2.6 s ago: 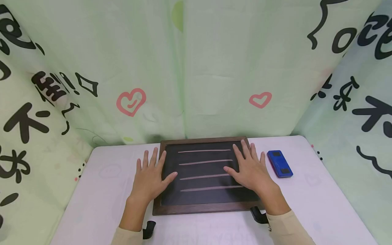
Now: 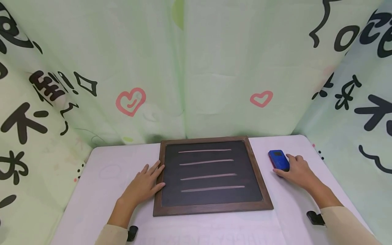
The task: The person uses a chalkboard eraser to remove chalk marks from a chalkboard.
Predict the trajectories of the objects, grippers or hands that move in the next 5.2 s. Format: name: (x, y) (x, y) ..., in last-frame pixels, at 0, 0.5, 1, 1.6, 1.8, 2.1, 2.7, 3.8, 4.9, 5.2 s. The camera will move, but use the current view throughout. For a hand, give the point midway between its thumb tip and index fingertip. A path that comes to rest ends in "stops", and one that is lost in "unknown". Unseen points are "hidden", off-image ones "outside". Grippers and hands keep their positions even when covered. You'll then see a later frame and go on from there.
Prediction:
blue chalkboard eraser: (281, 163) (280, 162) (276, 154) (264, 145) (258, 143) (252, 143) (245, 145) (230, 146) (201, 148) (190, 149)
right hand: (284, 163) (286, 163) (282, 155) (269, 144) (264, 143) (258, 142) (251, 143) (235, 144) (207, 147) (195, 148)

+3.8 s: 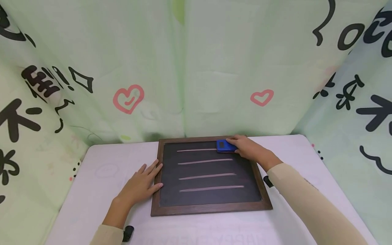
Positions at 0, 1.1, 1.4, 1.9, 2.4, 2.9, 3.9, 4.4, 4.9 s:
blue chalkboard eraser: (230, 146) (200, 147) (189, 148) (175, 148) (180, 148) (200, 147) (220, 146) (230, 146) (213, 146)
right hand: (235, 144) (206, 146) (194, 147) (182, 147) (188, 147) (206, 146) unknown

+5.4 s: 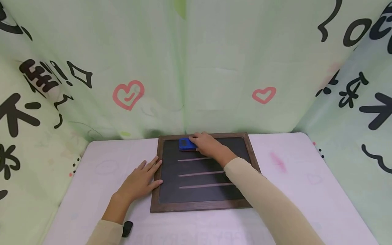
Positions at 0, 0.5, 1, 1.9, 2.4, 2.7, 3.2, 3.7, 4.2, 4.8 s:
blue chalkboard eraser: (192, 144) (175, 145) (176, 148) (207, 145) (225, 143) (231, 143) (234, 145) (235, 152) (234, 156) (219, 156)
right hand: (197, 144) (182, 144) (183, 147) (213, 145) (231, 142) (238, 142) (240, 144) (241, 151) (240, 156) (224, 154)

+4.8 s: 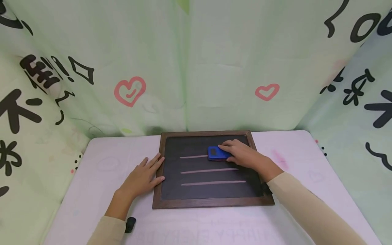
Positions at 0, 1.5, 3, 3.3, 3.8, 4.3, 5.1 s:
blue chalkboard eraser: (221, 153) (176, 155) (236, 151) (237, 151) (235, 151) (218, 150) (181, 150)
right hand: (227, 152) (184, 154) (243, 149) (244, 149) (240, 150) (223, 149) (188, 148)

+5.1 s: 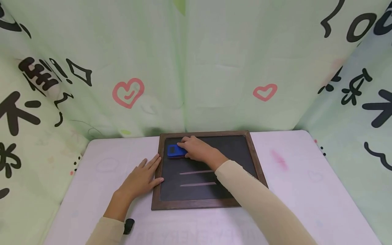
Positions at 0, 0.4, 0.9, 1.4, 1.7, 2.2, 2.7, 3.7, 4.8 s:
blue chalkboard eraser: (180, 150) (175, 150) (176, 154) (181, 160) (191, 161) (214, 158) (233, 155) (239, 161) (232, 168)
right hand: (187, 149) (183, 148) (183, 152) (189, 157) (198, 158) (220, 156) (239, 154) (245, 161) (238, 168)

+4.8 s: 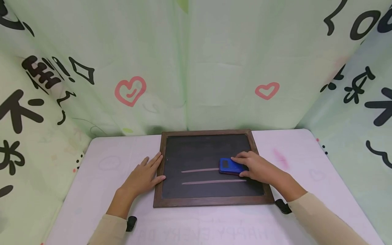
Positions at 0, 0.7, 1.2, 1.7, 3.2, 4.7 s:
blue chalkboard eraser: (233, 167) (209, 167) (192, 166) (178, 162) (190, 171) (242, 166)
right hand: (239, 166) (215, 166) (199, 165) (186, 161) (197, 169) (248, 165)

